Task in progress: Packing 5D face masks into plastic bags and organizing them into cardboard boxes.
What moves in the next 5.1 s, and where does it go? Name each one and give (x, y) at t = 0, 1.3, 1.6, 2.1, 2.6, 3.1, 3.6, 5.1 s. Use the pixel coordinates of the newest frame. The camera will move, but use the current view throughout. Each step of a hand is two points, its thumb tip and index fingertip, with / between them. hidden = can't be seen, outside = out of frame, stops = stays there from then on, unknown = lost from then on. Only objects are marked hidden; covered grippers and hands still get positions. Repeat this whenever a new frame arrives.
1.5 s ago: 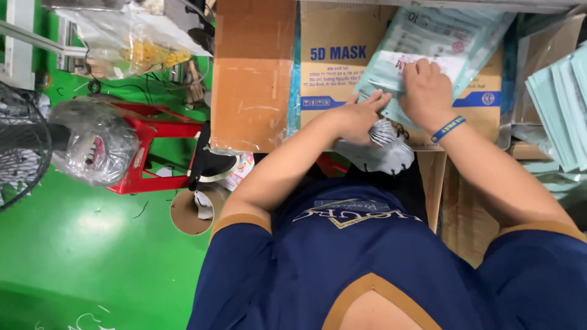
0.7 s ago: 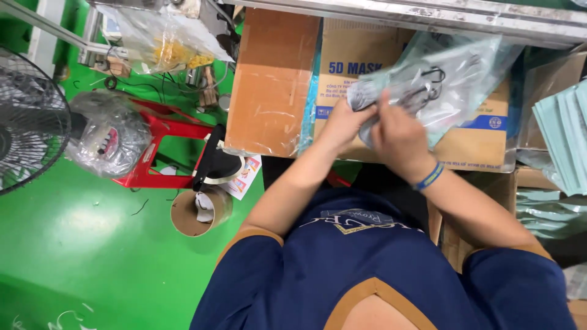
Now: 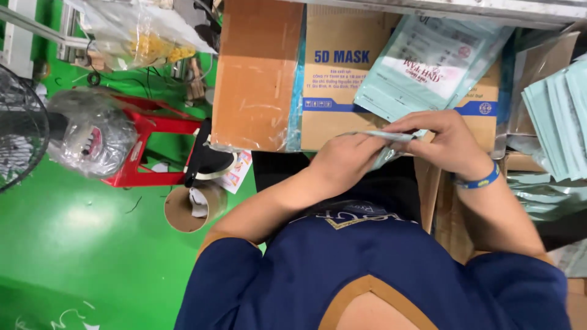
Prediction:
teal plastic mask bag: (390, 147) (409, 169) (411, 175) outside outside stops
stack of gray face masks: (387, 156) (410, 181) (406, 183) outside outside stops
stack of gray face masks: hidden hidden hidden hidden outside (377, 46) (319, 95) (311, 136)
left hand: (377, 155)/(379, 137) (390, 158)/(385, 137) (395, 159)/(389, 148) outside outside (370, 69)/(362, 18) (312, 128)/(311, 97) (296, 131)/(312, 107)
right hand: (403, 145)/(390, 130) (445, 154)/(446, 153) (444, 153)/(444, 147) (541, 79)/(535, 67) (408, 91)/(402, 90) (344, 97)/(372, 48) (327, 134)/(330, 80) (400, 102)/(396, 92)

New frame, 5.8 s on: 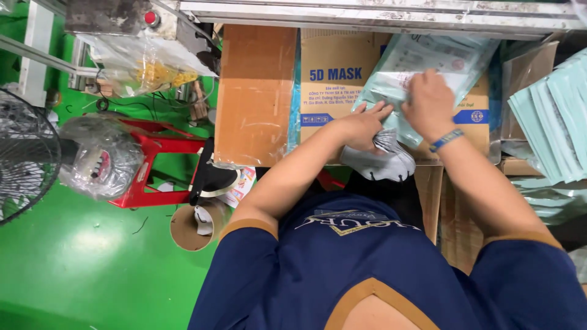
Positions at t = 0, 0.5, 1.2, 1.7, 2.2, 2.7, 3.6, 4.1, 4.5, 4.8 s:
teal plastic mask bag: (413, 82) (422, 119) (390, 130) (384, 166) (396, 117) outside stops
stack of gray face masks: (381, 158) (373, 110) (400, 128) (386, 174) (392, 133) outside stops
left hand: (380, 157)/(380, 138) (359, 118)/(363, 103) (366, 139)/(384, 130) (358, 159)/(357, 136) (361, 103)/(365, 96) (271, 157)/(270, 154) (288, 208)/(289, 212) (253, 189)/(252, 201) (253, 18)/outside outside
right hand: (406, 95)/(414, 89) (411, 97)/(399, 92) (361, 176)/(347, 150) (385, 147)/(379, 142) (483, 152)/(473, 146) (416, 215)/(414, 216) (396, 154)/(390, 164) (429, 177)/(423, 187) (416, 195)/(432, 207) (391, 177)/(395, 185)

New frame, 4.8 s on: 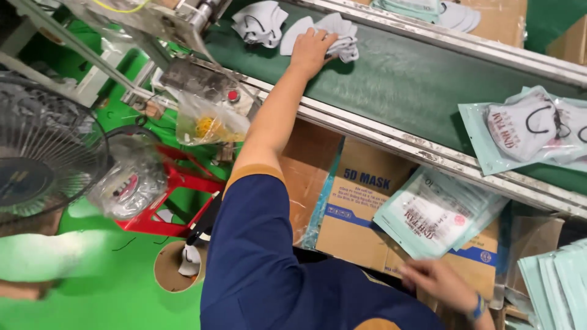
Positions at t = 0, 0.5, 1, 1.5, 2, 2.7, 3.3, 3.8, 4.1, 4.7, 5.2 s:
teal plastic mask bag: (425, 217) (425, 217) (425, 217) (425, 217) (425, 217) (425, 217) (417, 200) (449, 230) (421, 205) (387, 281) (379, 278)
stack of gray face masks: (323, 37) (390, 130) (346, 216) (324, 224) (341, 202) (340, 231) (372, 266) (391, 207) (390, 209) (389, 290) (379, 290)
left hand: (334, 60)/(335, 40) (393, 159)/(383, 138) (330, 228)/(332, 193) (323, 230)/(324, 199) (335, 219)/(330, 186) (327, 232)/(340, 219) (370, 261)/(380, 247) (380, 216)/(382, 203) (373, 228)/(380, 218) (372, 279)/(381, 269) (369, 280)/(371, 252)
right hand: (403, 271)/(404, 280) (361, 171)/(378, 152) (351, 244)/(360, 208) (326, 239)/(333, 201) (333, 220)/(337, 200) (399, 238)/(403, 228) (402, 215)/(397, 206) (386, 222)/(394, 200) (377, 234)/(385, 209) (394, 279)/(390, 265) (386, 275)/(384, 268)

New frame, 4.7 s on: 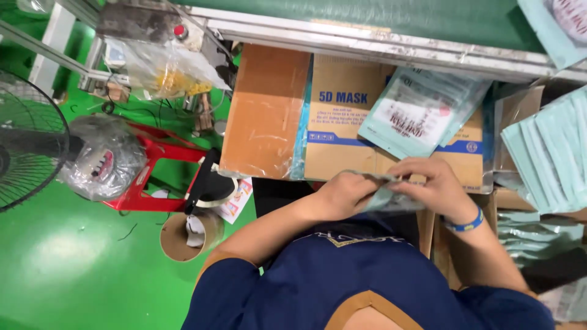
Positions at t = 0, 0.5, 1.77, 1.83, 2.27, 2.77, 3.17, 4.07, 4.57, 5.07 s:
teal plastic mask bag: (390, 194) (380, 192) (375, 193) (380, 183) (486, 29) stops
stack of gray face masks: (393, 202) (382, 201) (374, 204) (377, 194) (499, 21) (499, 21) (499, 21) (499, 21) (499, 21) hidden
stack of gray face masks: hidden outside outside outside outside outside (368, 79) (324, 145) (331, 162) (354, 140)
left hand: (374, 196)/(381, 184) (369, 191)/(365, 163) (353, 174)/(342, 176) (362, 156)/(355, 158) (337, 12)/outside outside (358, 122)/(341, 73) (325, 154)/(324, 119) (328, 155)/(329, 131) (337, 164)/(338, 140)
right hand: (395, 189)/(389, 177) (386, 187)/(383, 181) (407, 165)/(407, 164) (438, 159)/(437, 157) (479, 140)/(474, 142) (401, 100)/(400, 93) (362, 131)/(373, 105) (338, 157)/(335, 133) (344, 154)/(337, 135) (350, 174)/(354, 144)

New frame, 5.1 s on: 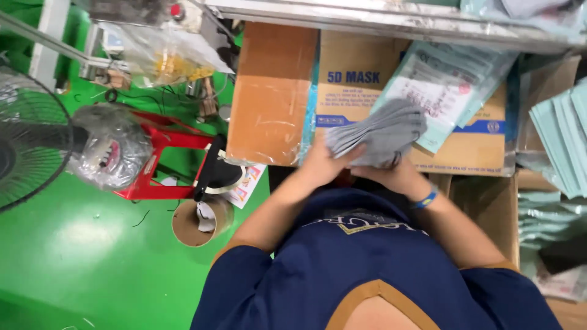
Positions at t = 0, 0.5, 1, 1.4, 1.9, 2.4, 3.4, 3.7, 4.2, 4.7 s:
teal plastic mask bag: (431, 92) (431, 92) (428, 85) (445, 94) (404, 165) (400, 179) (400, 177) (395, 176) (410, 97) outside
stack of gray face masks: (378, 133) (392, 158) (391, 135) (402, 97) (403, 172) (398, 187) (396, 184) (392, 183) (403, 122) outside
left hand: (357, 157)/(357, 130) (388, 161)/(400, 126) (374, 139)/(385, 125) (382, 117)/(387, 108) (389, 171)/(389, 160) (381, 163)/(378, 157) (380, 162)/(374, 156) (386, 165)/(381, 156) (365, 102)/(368, 95) outside
right hand: (368, 164)/(373, 132) (420, 120)/(421, 117) (424, 112)/(410, 105) (386, 126)/(395, 93) (408, 165)/(404, 153) (416, 160)/(413, 155) (430, 162)/(431, 158) (405, 162)/(407, 159) (528, 158)/(519, 146) (469, 118)/(461, 117)

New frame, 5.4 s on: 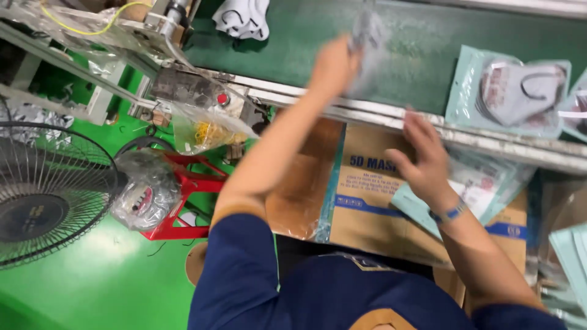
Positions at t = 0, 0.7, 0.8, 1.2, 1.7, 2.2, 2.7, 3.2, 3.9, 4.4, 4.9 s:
teal plastic mask bag: (454, 192) (454, 192) (454, 192) (454, 192) (454, 192) (454, 192) (442, 192) (456, 234) (402, 291) (385, 276) (425, 222)
stack of gray face masks: (367, 48) (356, 191) (354, 201) (353, 209) (392, 196) (350, 221) (402, 253) (391, 218) (407, 285) (389, 270) (430, 226)
left hand: (362, 54)/(352, 49) (349, 213)/(349, 176) (349, 210)/(349, 180) (348, 215)/(347, 184) (351, 242)/(352, 187) (345, 224)/(353, 195) (402, 256)/(410, 237) (383, 221)/(389, 206) (399, 276)/(411, 262) (379, 253)/(376, 230) (410, 186)/(403, 181)
right hand: (389, 151)/(398, 128) (350, 220)/(359, 186) (350, 225)/(357, 193) (358, 216)/(366, 200) (370, 219)/(374, 200) (431, 219)/(436, 213) (434, 205)/(429, 192) (432, 215)/(424, 203) (388, 269)/(393, 233) (401, 252)/(396, 244) (500, 239)/(508, 230)

